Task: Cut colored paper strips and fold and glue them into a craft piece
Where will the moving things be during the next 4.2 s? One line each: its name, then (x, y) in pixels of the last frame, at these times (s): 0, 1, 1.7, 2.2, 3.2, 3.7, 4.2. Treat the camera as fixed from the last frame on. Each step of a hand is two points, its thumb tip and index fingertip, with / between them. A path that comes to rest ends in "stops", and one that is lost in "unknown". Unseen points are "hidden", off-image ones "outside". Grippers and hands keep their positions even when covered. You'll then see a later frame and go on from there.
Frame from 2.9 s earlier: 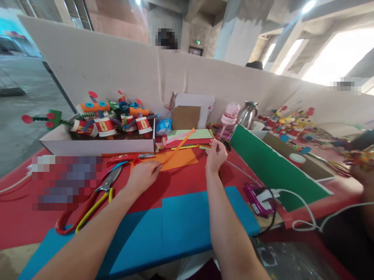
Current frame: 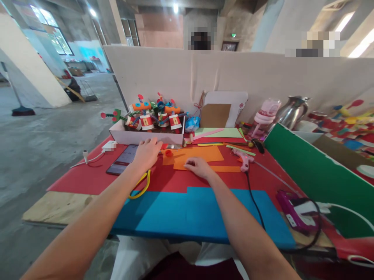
red utility knife: (162, 146) (159, 173) (157, 176) (149, 182) stops
shears with red and yellow handles: (142, 178) (142, 178) (142, 178) (142, 178) hidden hidden (71, 192)
left hand: (155, 149)/(160, 148) (150, 175)/(162, 168) (152, 177)/(160, 173) (155, 180)/(159, 168) unknown
right hand: (184, 165)/(184, 168) (183, 165)/(177, 165) (177, 169)/(172, 166) stops

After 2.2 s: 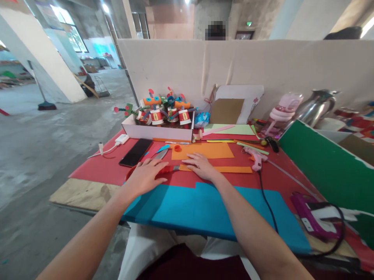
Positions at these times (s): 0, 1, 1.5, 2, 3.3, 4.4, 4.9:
shears with red and yellow handles: (147, 165) hidden hidden (89, 180) stops

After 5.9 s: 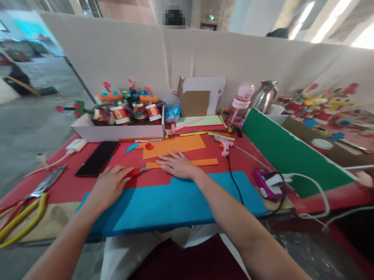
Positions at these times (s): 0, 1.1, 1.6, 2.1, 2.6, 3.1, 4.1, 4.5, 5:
left hand: (127, 175)/(134, 169) (126, 176)/(135, 168) (128, 177)/(136, 169) (130, 177)/(139, 169) (124, 183)/(126, 170) (123, 184)/(127, 174) (122, 185)/(127, 174) (124, 184)/(126, 174) (122, 182)/(125, 172)
right hand: (160, 167)/(155, 161) (166, 163)/(157, 163) (167, 162)/(157, 163) (168, 162)/(157, 163) (169, 155)/(162, 152) (180, 145)/(176, 148) (179, 149)/(177, 153) (179, 149)/(177, 154) (172, 158)/(168, 158)

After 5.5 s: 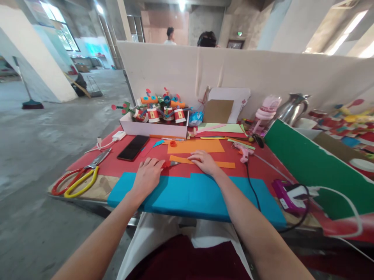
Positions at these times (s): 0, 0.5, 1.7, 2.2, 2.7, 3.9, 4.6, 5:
red utility knife: (165, 166) (167, 165) (170, 165) (170, 167) (172, 166) (176, 166) (178, 167) (181, 167)
left hand: (160, 167)/(164, 161) (162, 167)/(166, 161) (165, 168)/(169, 162) (166, 168)/(171, 163) (168, 168)/(173, 162) (172, 168)/(175, 162) (172, 168)/(178, 163) (174, 169)/(179, 164)
right hand: (191, 159)/(186, 160) (191, 160)/(185, 160) (189, 160)/(184, 160) (189, 160)/(184, 160) (193, 158)/(185, 159) (194, 157)/(185, 157) (203, 162)/(195, 161) (203, 161)/(194, 162)

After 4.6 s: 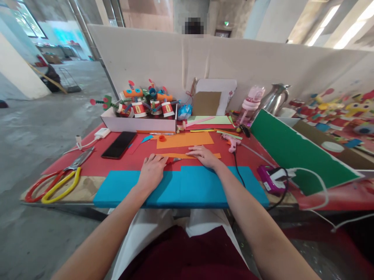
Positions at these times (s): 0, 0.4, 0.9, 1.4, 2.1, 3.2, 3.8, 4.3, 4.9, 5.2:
folded orange paper strip: (188, 156) (188, 157) (188, 156) (182, 155) (180, 155) (178, 156) (178, 155) (177, 156) (181, 155) (183, 154)
red utility knife: (169, 161) (172, 160) (174, 161) (172, 160) (170, 160) (172, 161) (179, 161) (181, 161) (184, 161) (177, 160)
left hand: (163, 163)/(168, 157) (164, 163)/(170, 158) (168, 164)/(174, 158) (165, 163)/(172, 157) (162, 163)/(168, 156) (165, 163)/(172, 157) (171, 163)/(177, 159) (173, 164)/(180, 159) (176, 164)/(182, 159) (171, 161)/(177, 156)
right hand: (194, 154)/(186, 154) (194, 154)/(185, 155) (195, 154)/(185, 155) (188, 153)/(180, 154) (203, 150)/(200, 151) (198, 156)/(193, 156) (199, 156)/(193, 156) (199, 156)/(193, 155) (211, 152)/(205, 149) (209, 159)/(205, 157)

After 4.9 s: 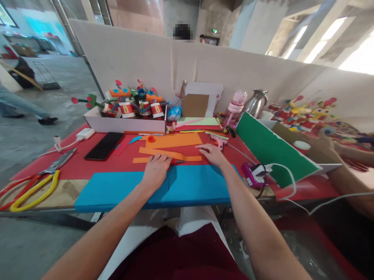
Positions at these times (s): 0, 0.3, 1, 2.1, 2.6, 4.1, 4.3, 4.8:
red utility knife: (173, 161) (166, 160) (172, 160) (174, 164) (166, 163) (125, 159) (130, 161) (164, 159)
left hand: (164, 164)/(171, 159) (160, 161)/(166, 156) (163, 164)/(171, 158) (167, 165)/(173, 160) (159, 164)/(165, 159) (121, 162)/(124, 157) (126, 163)/(129, 158) (158, 162)/(163, 159)
right hand: (199, 151)/(194, 148) (198, 158)/(194, 157) (196, 160)/(190, 158) (198, 158)/(192, 157) stops

